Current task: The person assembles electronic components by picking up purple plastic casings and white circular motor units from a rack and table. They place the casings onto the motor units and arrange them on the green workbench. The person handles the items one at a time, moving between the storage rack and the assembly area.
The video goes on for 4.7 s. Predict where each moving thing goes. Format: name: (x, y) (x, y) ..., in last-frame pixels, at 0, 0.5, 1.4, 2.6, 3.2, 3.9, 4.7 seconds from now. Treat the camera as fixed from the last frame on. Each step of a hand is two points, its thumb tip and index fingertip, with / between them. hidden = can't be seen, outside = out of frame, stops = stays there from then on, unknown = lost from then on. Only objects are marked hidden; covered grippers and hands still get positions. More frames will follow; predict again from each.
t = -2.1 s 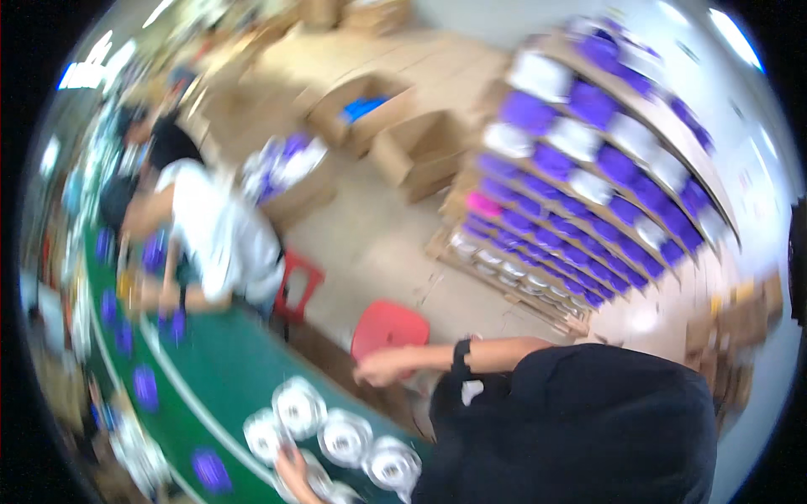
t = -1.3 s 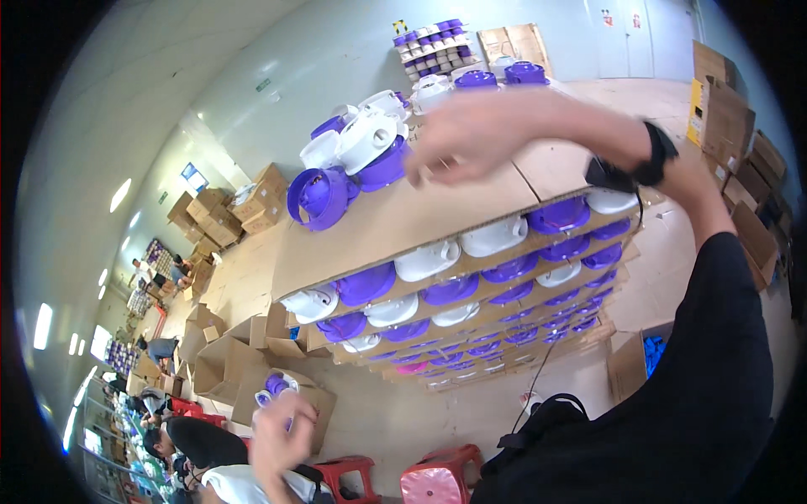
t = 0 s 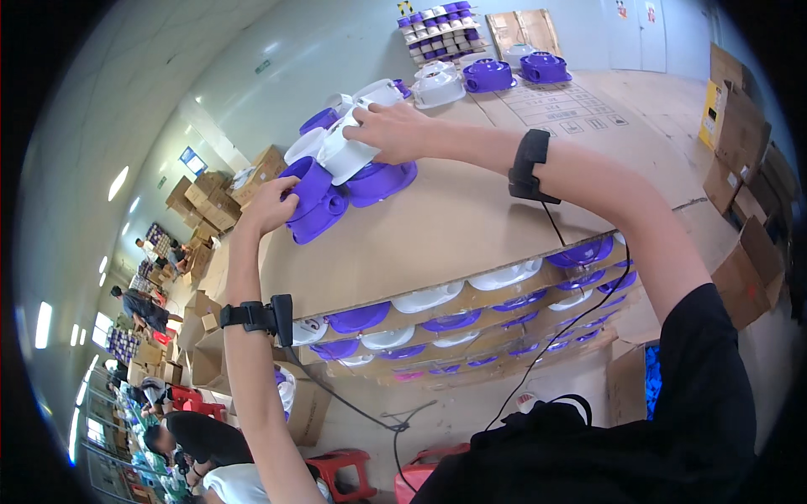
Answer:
purple plastic ring: (300, 186) (299, 180) (294, 181) (294, 206) (260, 236) (265, 238) (270, 237)
purple motor base: (318, 212) (323, 210) (321, 210) (328, 232) (304, 251) (308, 254) (313, 258)
purple motor base: (381, 180) (381, 180) (381, 180) (384, 192) (392, 185) (390, 196) (395, 203)
white motor base: (345, 147) (393, 116) (454, 146) (476, 196) (484, 187) (498, 162) (500, 181)
left hand: (295, 197)/(299, 185) (312, 211)/(304, 203) (311, 217)/(305, 205) (313, 251)/(301, 238) (291, 272)/(274, 275) (299, 270)/(283, 268) (313, 266)/(295, 260)
right hand: (380, 154)/(353, 133) (424, 140)/(413, 105) (423, 146)/(396, 148) (433, 177)/(423, 177) (440, 169)/(426, 168) (428, 227)/(434, 199) (427, 233)/(420, 194)

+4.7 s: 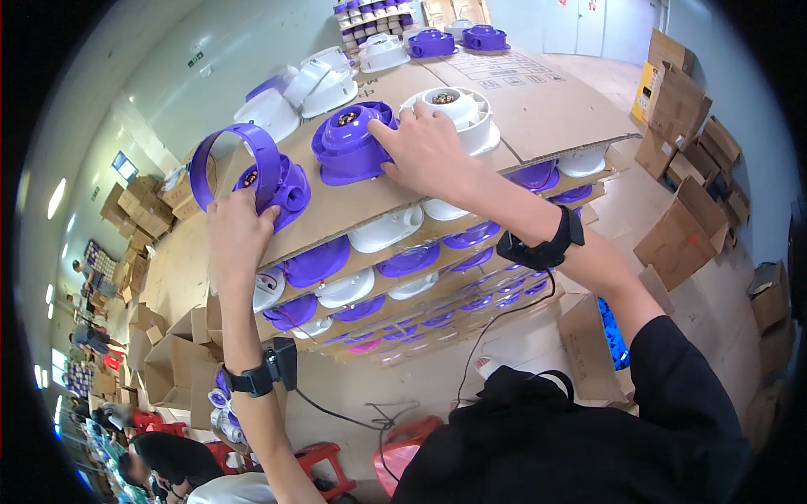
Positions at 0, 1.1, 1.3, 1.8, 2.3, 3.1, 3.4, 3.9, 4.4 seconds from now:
purple plastic ring: (235, 170) (210, 178) (183, 220) (170, 465) outside outside outside outside outside
purple motor base: (277, 192) (265, 189) (232, 202) (194, 413) outside outside stops
purple motor base: (354, 142) (370, 103) (398, 70) (320, 188) (360, 486) outside outside stops
white motor base: (454, 120) (469, 101) (453, 139) (419, 331) (390, 466) outside outside outside outside
left hand: (272, 209)/(254, 206) (263, 209)/(239, 205) (237, 216)/(214, 224) (218, 441)/(203, 452) outside outside outside outside outside
right hand: (388, 165)/(381, 129) (415, 141)/(432, 109) (436, 120)/(434, 95) (362, 256)/(345, 233) (383, 487)/(372, 470) outside outside outside outside

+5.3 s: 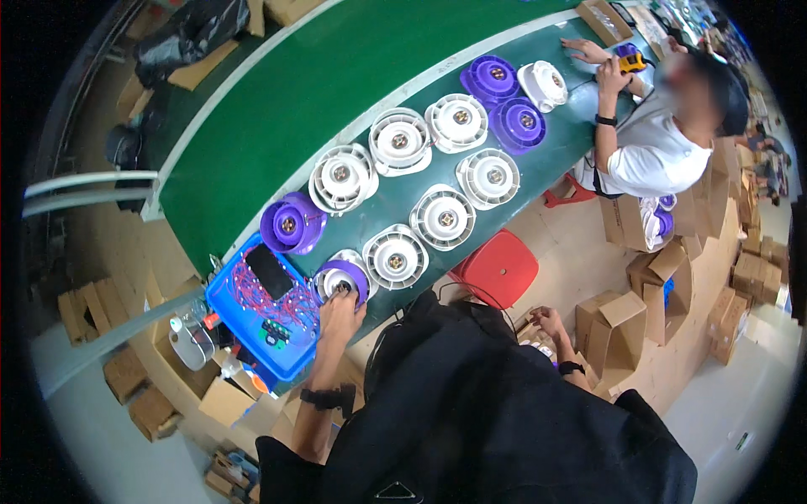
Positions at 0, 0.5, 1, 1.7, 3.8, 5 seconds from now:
white motor base with wire: hidden hidden outside outside (675, 261) (468, 3)
white plastic ring: hidden hidden hidden hidden (711, 413) (396, 15)
left hand: (363, 306)/(354, 299) (411, 271)/(408, 269) (516, 272)/(513, 272) (557, 319)/(555, 316) (644, 348)/(657, 318) (393, 71)/(391, 40)
right hand: (537, 315)/(530, 314) (537, 297)/(531, 300) (505, 438)/(503, 434) outside outside (503, 365)/(497, 366)

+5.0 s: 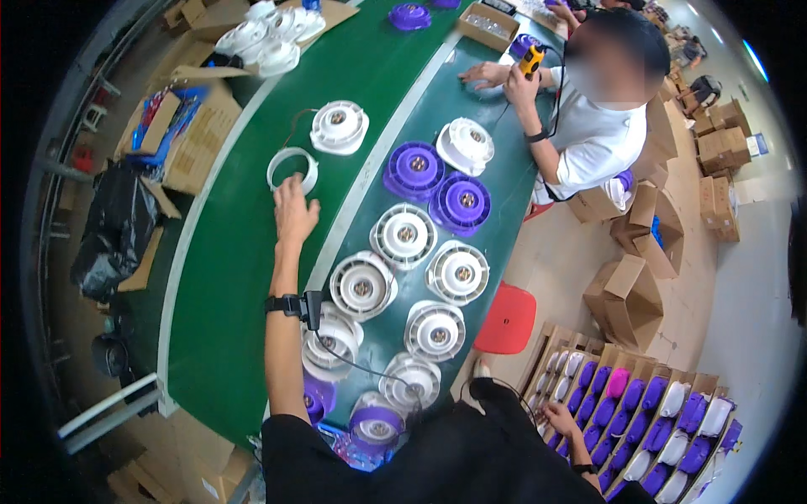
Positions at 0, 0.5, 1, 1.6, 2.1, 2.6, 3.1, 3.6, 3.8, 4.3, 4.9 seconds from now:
purple motor base: (414, 170) (414, 170) (414, 170) (414, 170) (415, 168) (302, 199) (214, 365) (215, 366) (215, 366) (215, 366) hidden
white motor base: (465, 145) (465, 145) (465, 145) (465, 145) (465, 145) (465, 145) (465, 145) (465, 145) (459, 143) (385, 221) hidden
white plastic ring: (293, 170) (313, 155) (313, 155) (313, 155) (313, 155) (313, 155) (313, 155) (313, 155) (313, 155) (313, 155) hidden
white motor base: (403, 236) (403, 236) (399, 225) (262, 266) (263, 246) (263, 246) (263, 246) (263, 246) (263, 246) (263, 246) hidden
left hand: (319, 208)/(302, 175) (352, 265)/(351, 230) (370, 216)/(371, 203) (255, 245)/(247, 241) (392, 166)/(388, 164) (278, 222)/(276, 211) (212, 355)/(200, 350) (449, 175)/(458, 159) (434, 169)/(445, 150) (375, 246)/(374, 230) (490, 299)/(524, 275)
right hand: (544, 407)/(538, 410) (539, 406)/(533, 406) (535, 418)/(529, 417) (534, 417)/(527, 416) (550, 429)/(543, 424) (553, 413)/(539, 407) (548, 385)/(537, 380) (553, 406)/(543, 402) (546, 430)/(538, 424) (529, 438)/(522, 432) (523, 441)/(520, 432)

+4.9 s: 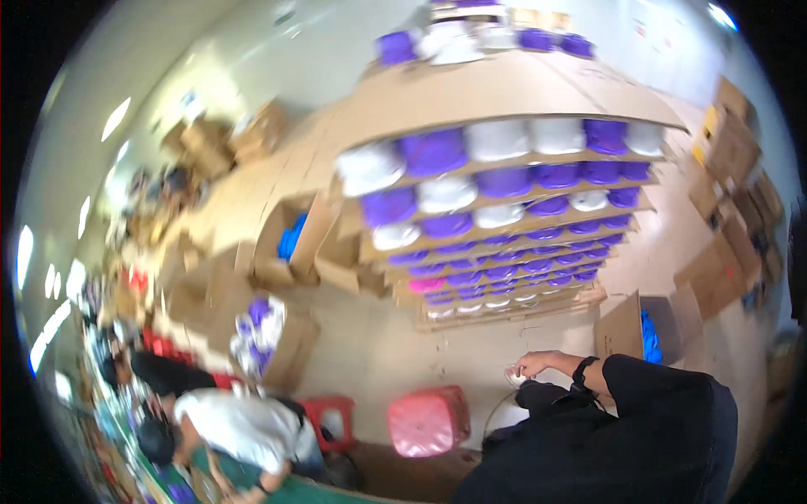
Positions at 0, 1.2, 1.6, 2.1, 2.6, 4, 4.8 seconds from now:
purple motor base with ring: (396, 48) (396, 48) (412, 52) (409, 50) (391, 53) outside outside
white motor base with ring: (451, 47) (451, 47) (460, 53) (474, 52) (461, 50) (401, 424) outside
left hand: outside/(353, 494) (378, 40)/(378, 34) (401, 55)/(407, 38) (397, 54)/(400, 49) (404, 60)/(404, 54) outside outside
right hand: (526, 372)/(518, 376) (558, 72)/(547, 70) (460, 52)/(450, 41) (462, 50)/(459, 42) (485, 61)/(479, 54) (444, 421)/(431, 416) outside

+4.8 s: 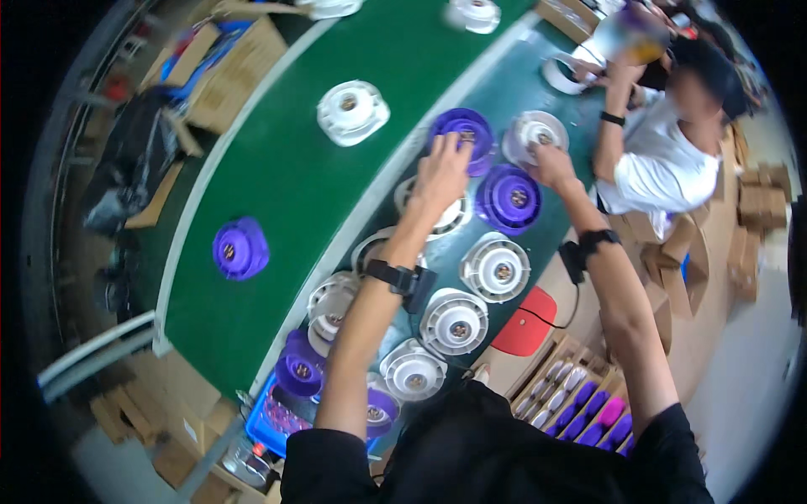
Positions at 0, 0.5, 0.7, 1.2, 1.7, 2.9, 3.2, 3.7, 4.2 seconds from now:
purple plastic ring: (378, 409) (378, 409) (378, 409) (378, 409) (378, 409) (378, 409) (378, 409) (355, 409) (417, 407)
white motor base: (412, 370) (412, 370) (412, 370) (419, 359) (437, 366) (232, 312) (227, 297) stops
left hand: (457, 170)/(461, 148) (427, 311)/(430, 297) (426, 337)/(426, 318) (431, 367)/(404, 330) (456, 385)/(433, 348) (241, 316)/(204, 309) (299, 374)/(298, 365) (358, 417)/(355, 411) (370, 386)/(381, 398)
right hand: (521, 163)/(526, 149) (531, 302)/(528, 284) (511, 336)/(508, 321) (553, 322)/(547, 318) (571, 348)/(564, 348) (536, 356)/(528, 353) (477, 356)/(470, 351) (414, 377)/(402, 370) (400, 396)/(438, 393)

